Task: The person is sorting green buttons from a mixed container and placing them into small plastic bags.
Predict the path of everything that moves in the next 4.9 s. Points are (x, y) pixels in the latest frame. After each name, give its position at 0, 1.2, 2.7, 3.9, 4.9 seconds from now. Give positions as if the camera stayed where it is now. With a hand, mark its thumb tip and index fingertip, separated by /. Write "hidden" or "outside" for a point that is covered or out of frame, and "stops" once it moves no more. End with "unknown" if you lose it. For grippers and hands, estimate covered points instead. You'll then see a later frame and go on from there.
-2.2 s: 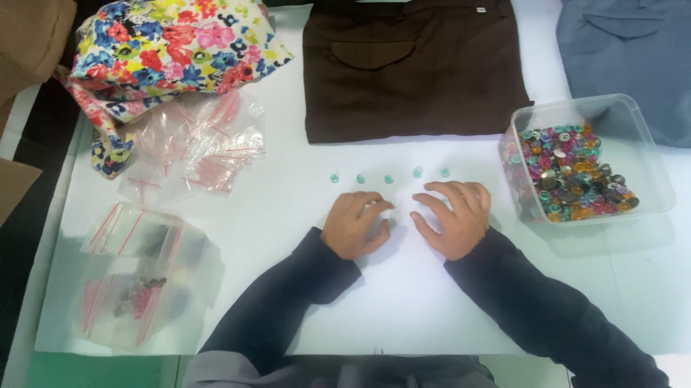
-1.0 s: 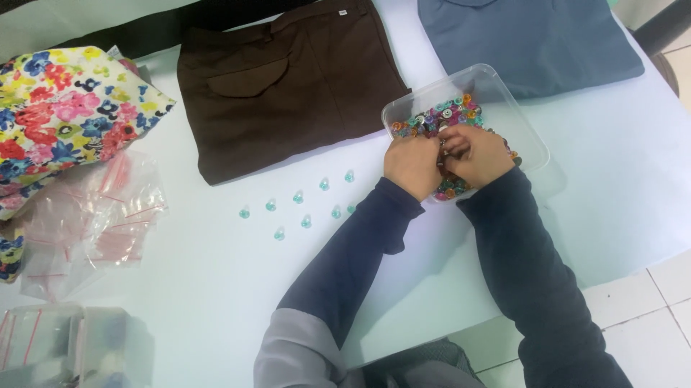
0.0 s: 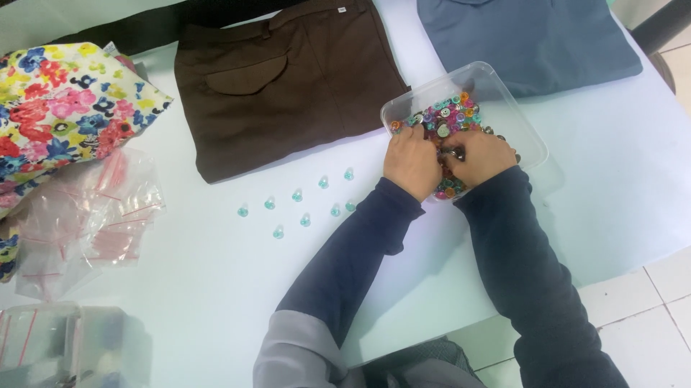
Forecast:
small clear zip bag: hidden hidden hidden (132, 205) (228, 250)
left hand: (428, 161)/(425, 155) (316, 223)/(311, 212) (222, 289)/(208, 275) (145, 214)/(109, 204) (245, 271)/(241, 244)
right hand: (452, 159)/(450, 149) (306, 219)/(313, 207) (259, 280)/(249, 274) (150, 196)/(145, 197) (227, 260)/(214, 212)

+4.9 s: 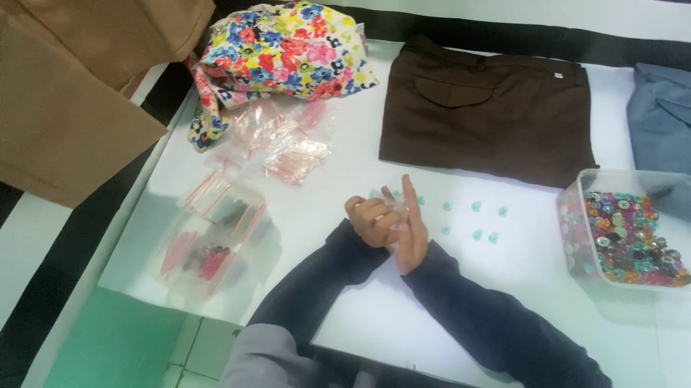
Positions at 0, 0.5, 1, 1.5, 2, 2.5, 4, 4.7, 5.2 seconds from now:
small clear zip bag: (397, 216) (417, 223) (418, 220) (432, 220) (427, 215) (426, 216) (423, 210) (353, 159) (336, 156)
left hand: (400, 240)/(399, 217) (431, 235)/(413, 225) (426, 213)/(414, 206) (427, 219)/(452, 201) (435, 218)/(439, 195) (434, 216)/(436, 192) (432, 217)/(432, 196) (368, 159)/(343, 135) (351, 154)/(324, 134)
right hand: (401, 222)/(408, 180) (428, 234)/(419, 205) (433, 214)/(430, 211) (445, 206)/(439, 211) (432, 214)/(444, 202) (432, 211)/(442, 208) (417, 241)/(420, 209) (389, 255)/(382, 223) (386, 231)/(375, 208)

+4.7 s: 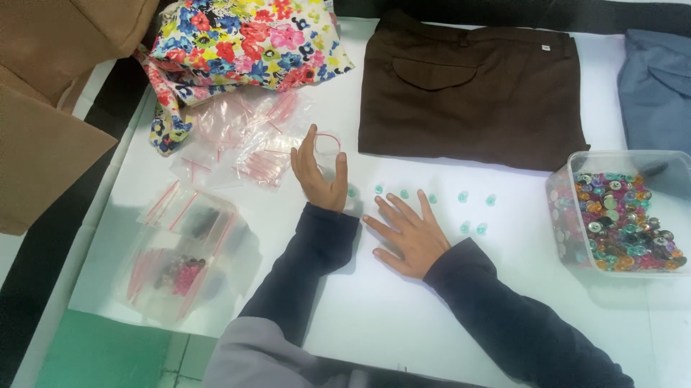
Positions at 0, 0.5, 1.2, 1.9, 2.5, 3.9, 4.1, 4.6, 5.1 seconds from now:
small clear zip bag: (326, 154) (308, 151) (346, 175) (365, 200) (346, 178) (380, 203) (395, 220) (370, 190) (370, 190)
left hand: (342, 152)/(313, 128) (325, 148)/(293, 128) (368, 176)/(342, 148) (388, 210)/(373, 174) (366, 179)/(341, 147) (402, 216)/(391, 177) (413, 235)/(411, 196) (392, 199)/(365, 162) (392, 197)/(370, 161)
right hand: (375, 252)/(365, 218) (369, 226)/(356, 202) (356, 222)/(355, 214) (386, 209)/(383, 194) (368, 212)/(367, 202) (417, 221)/(419, 217) (421, 224)/(425, 223) (402, 221)/(405, 194) (397, 226)/(397, 203)

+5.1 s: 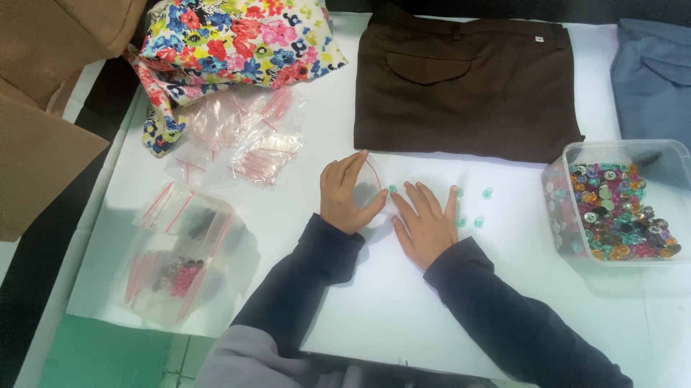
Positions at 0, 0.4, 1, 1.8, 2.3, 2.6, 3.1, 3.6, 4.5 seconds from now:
small clear zip bag: (366, 182) (375, 189) (384, 197) (384, 198) (404, 219) (405, 219) (375, 193) (402, 206) (379, 174)
left hand: (389, 190)/(366, 153) (397, 201)/(379, 160) (401, 211)/(389, 172) (403, 210)/(391, 171) (422, 234)/(419, 196) (421, 233)/(418, 196) (401, 199)/(373, 160) (424, 220)/(409, 176) (398, 173)/(375, 139)
right hand: (394, 218)/(394, 196) (393, 223)/(392, 202) (399, 228)/(394, 202) (432, 220)/(437, 215) (422, 227)/(428, 223) (421, 225)/(423, 222) (423, 209)/(431, 189) (433, 213)/(427, 204) (435, 212)/(454, 179)

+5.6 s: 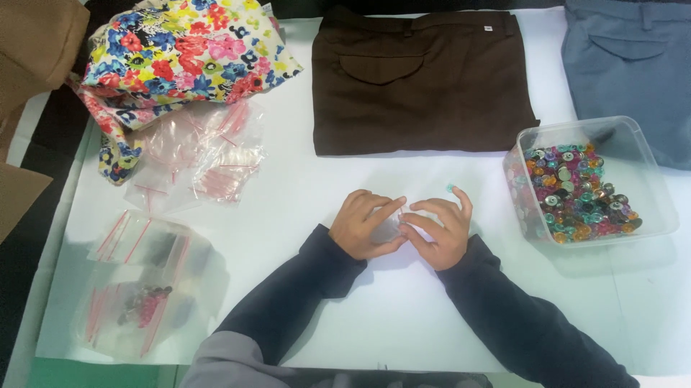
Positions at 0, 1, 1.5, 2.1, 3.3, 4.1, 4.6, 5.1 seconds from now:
small clear zip bag: (389, 223) (383, 215) (384, 216) (368, 199) (362, 197) (368, 201) (369, 200) (405, 173)
left hand: (406, 234)/(406, 198) (403, 227)/(394, 185) (407, 233)/(393, 188) (392, 207)/(367, 168) (385, 200)/(358, 164) (397, 210)/(370, 169) (398, 209)/(364, 170) (382, 193)/(378, 172)
right hand: (396, 224)/(401, 217) (420, 219)/(421, 215) (425, 223)/(426, 211) (442, 226)/(428, 218) (426, 219)/(433, 191) (377, 232)/(372, 191) (390, 214)/(385, 188) (404, 190)/(396, 189)

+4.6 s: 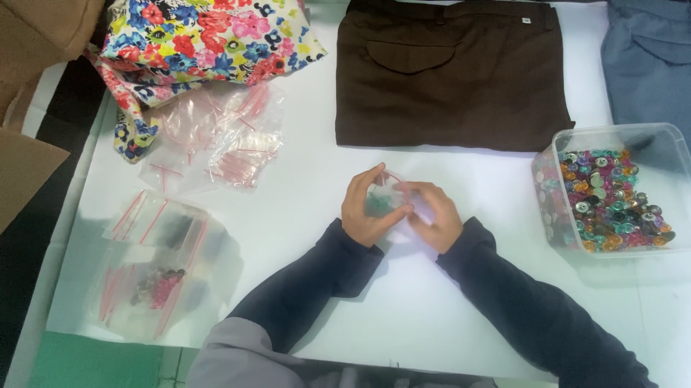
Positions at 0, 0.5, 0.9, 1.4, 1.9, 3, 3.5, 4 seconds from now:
small clear zip bag: (385, 196) (424, 171) (424, 164) (413, 168) (415, 167) (421, 177) (422, 186) (418, 184)
left hand: (416, 208)/(383, 165) (399, 190)/(395, 168) (394, 189)/(394, 175) (404, 200)/(401, 183) (404, 201)/(400, 186) (406, 205)/(403, 183) (407, 205)/(403, 184) (405, 209)/(403, 189)
right hand: (405, 212)/(401, 185) (422, 188)/(413, 186) (425, 183)/(415, 182) (418, 185)/(410, 182) (420, 185)/(414, 187) (407, 195)/(410, 195) (410, 196)/(412, 193) (407, 201)/(414, 192)

